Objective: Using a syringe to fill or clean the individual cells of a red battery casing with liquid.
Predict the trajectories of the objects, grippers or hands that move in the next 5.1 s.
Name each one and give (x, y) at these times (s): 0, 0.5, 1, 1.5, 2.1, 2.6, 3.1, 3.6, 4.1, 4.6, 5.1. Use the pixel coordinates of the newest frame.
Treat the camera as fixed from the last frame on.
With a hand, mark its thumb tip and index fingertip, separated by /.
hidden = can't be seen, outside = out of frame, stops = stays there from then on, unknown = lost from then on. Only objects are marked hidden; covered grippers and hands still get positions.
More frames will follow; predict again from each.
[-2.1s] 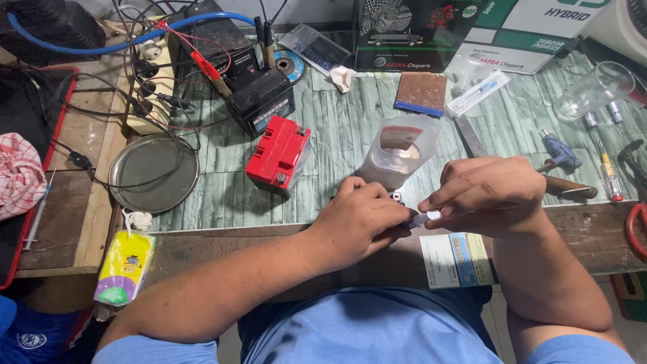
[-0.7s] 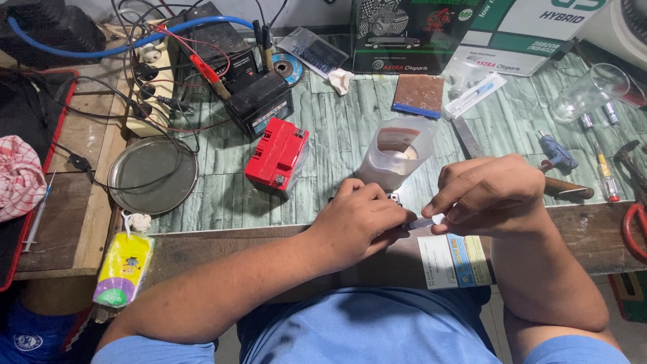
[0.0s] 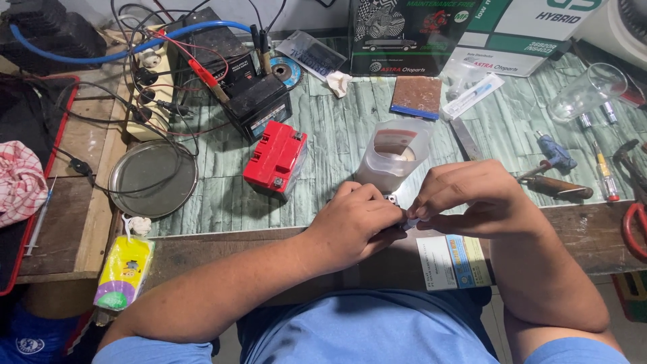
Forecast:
clear syringe with blue needle hub: (411, 222) (413, 220) (411, 224) (411, 222) (451, 195) (489, 117) (464, 124) (462, 126) (472, 118) (510, 132) (436, 192)
left hand: (401, 235)/(396, 224) (399, 234)/(389, 227) (403, 234)/(393, 225) (399, 234)/(393, 223) (404, 236)/(375, 217) (404, 242)/(372, 223) (401, 235)/(373, 223) (401, 235)/(374, 223) (401, 232)/(373, 222) (390, 229)/(374, 220) (371, 220)/(372, 221)
right hand: (421, 229)/(423, 220) (417, 231)/(435, 220) (428, 235)/(425, 223) (413, 236)/(399, 216) (467, 203)/(456, 174) (493, 116)/(550, 103) (474, 117)/(515, 112) (477, 122)/(508, 114) (492, 112)/(524, 104) (536, 122)/(575, 101) (446, 201)/(466, 170)

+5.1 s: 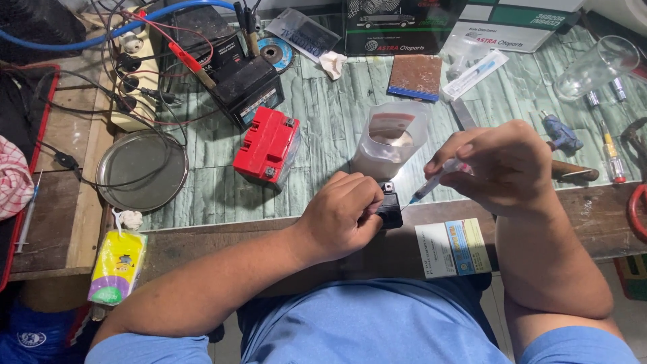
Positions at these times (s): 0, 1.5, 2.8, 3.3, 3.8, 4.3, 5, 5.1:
clear syringe with blue needle hub: (435, 180) (410, 210) stops
left hand: (367, 209)/(368, 210) (398, 222)/(397, 206) (395, 220)/(391, 217) (402, 222)/(391, 214) stops
right hand: (445, 188)/(467, 156) (409, 217)/(413, 205) (417, 212)/(446, 211) (422, 212)/(460, 199) (425, 211)/(468, 196) (427, 215)/(458, 201) (424, 219)/(406, 181) (423, 219)/(406, 183)

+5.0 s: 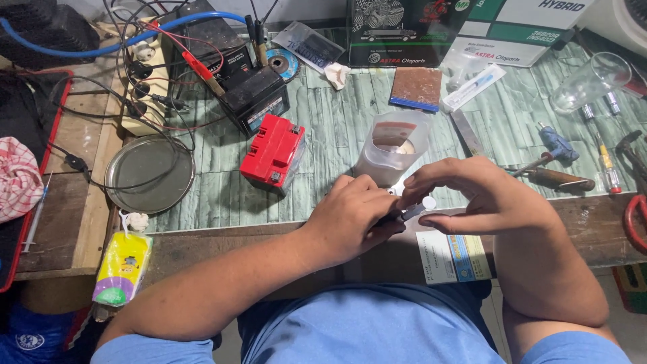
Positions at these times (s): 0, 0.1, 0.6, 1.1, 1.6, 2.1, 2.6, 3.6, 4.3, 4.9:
clear syringe with blue needle hub: (414, 210) (414, 210) (411, 213) (473, 165) (489, 115) (474, 116) (471, 119) (463, 120) stops
left hand: (401, 225)/(396, 216) (402, 225)/(393, 216) (404, 232)/(399, 204) (400, 225)/(379, 199) (396, 223)/(378, 206) (396, 223)/(382, 207) (397, 224)/(389, 206) stops
right hand: (425, 224)/(408, 186) (425, 224)/(408, 188) (417, 224)/(409, 192) (474, 170)/(518, 125) (504, 112)/(554, 89) (486, 114)/(530, 94) (480, 116)/(528, 100) (471, 117)/(515, 96) (475, 120)/(514, 88) (473, 121)/(511, 90)

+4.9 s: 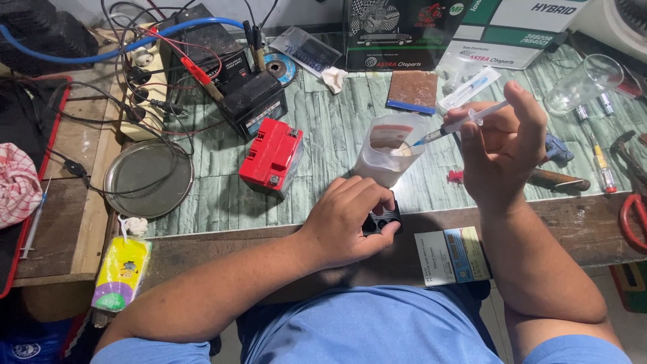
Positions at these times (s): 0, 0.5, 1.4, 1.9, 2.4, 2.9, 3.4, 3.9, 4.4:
right hand: (468, 123)/(504, 92) (459, 126)/(504, 93) (468, 119)/(498, 92) (457, 124)/(475, 101) (448, 130)/(478, 106) (461, 119)/(493, 88) (454, 124)/(475, 97) (466, 121)/(490, 82) (469, 110)/(496, 75)

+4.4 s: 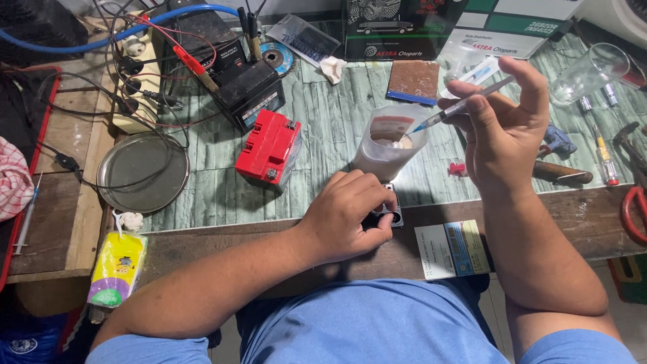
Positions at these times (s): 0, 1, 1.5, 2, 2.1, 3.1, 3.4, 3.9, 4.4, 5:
right hand: (472, 101)/(501, 64) (480, 108)/(504, 68) (479, 103)/(494, 74) (482, 103)/(490, 70) (479, 103)/(492, 64) (477, 108)/(489, 92) (479, 108)/(490, 91) (476, 105)/(495, 86) (463, 110)/(501, 78) (468, 110)/(506, 84)

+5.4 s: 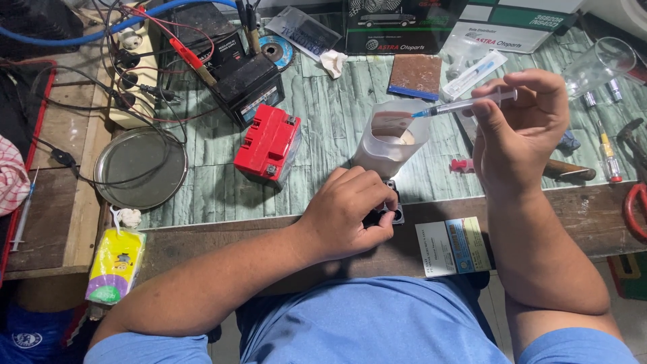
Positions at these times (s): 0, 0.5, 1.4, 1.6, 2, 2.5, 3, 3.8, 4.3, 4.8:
clear syringe with blue needle hub: (463, 104) (478, 113) (494, 127) (489, 137) (447, 181) (403, 174) (403, 174) (405, 175) (409, 183) (405, 184)
left hand: (388, 214)/(388, 209) (389, 215)/(387, 208) (385, 216)/(388, 208) (387, 211)/(388, 203) (387, 201)/(394, 204) (398, 195)/(393, 200) (397, 197)/(390, 199) (396, 198)/(390, 200) (400, 208)/(386, 204) (403, 219)/(382, 202)
right hand: (481, 107)/(511, 82) (500, 110)/(509, 100) (513, 130)/(537, 88) (514, 134)/(527, 101) (464, 174)/(457, 144) (597, 160)/(488, 182) (563, 185)/(522, 217) (458, 167)/(464, 181) (404, 191)/(394, 183) (422, 178)/(416, 163)

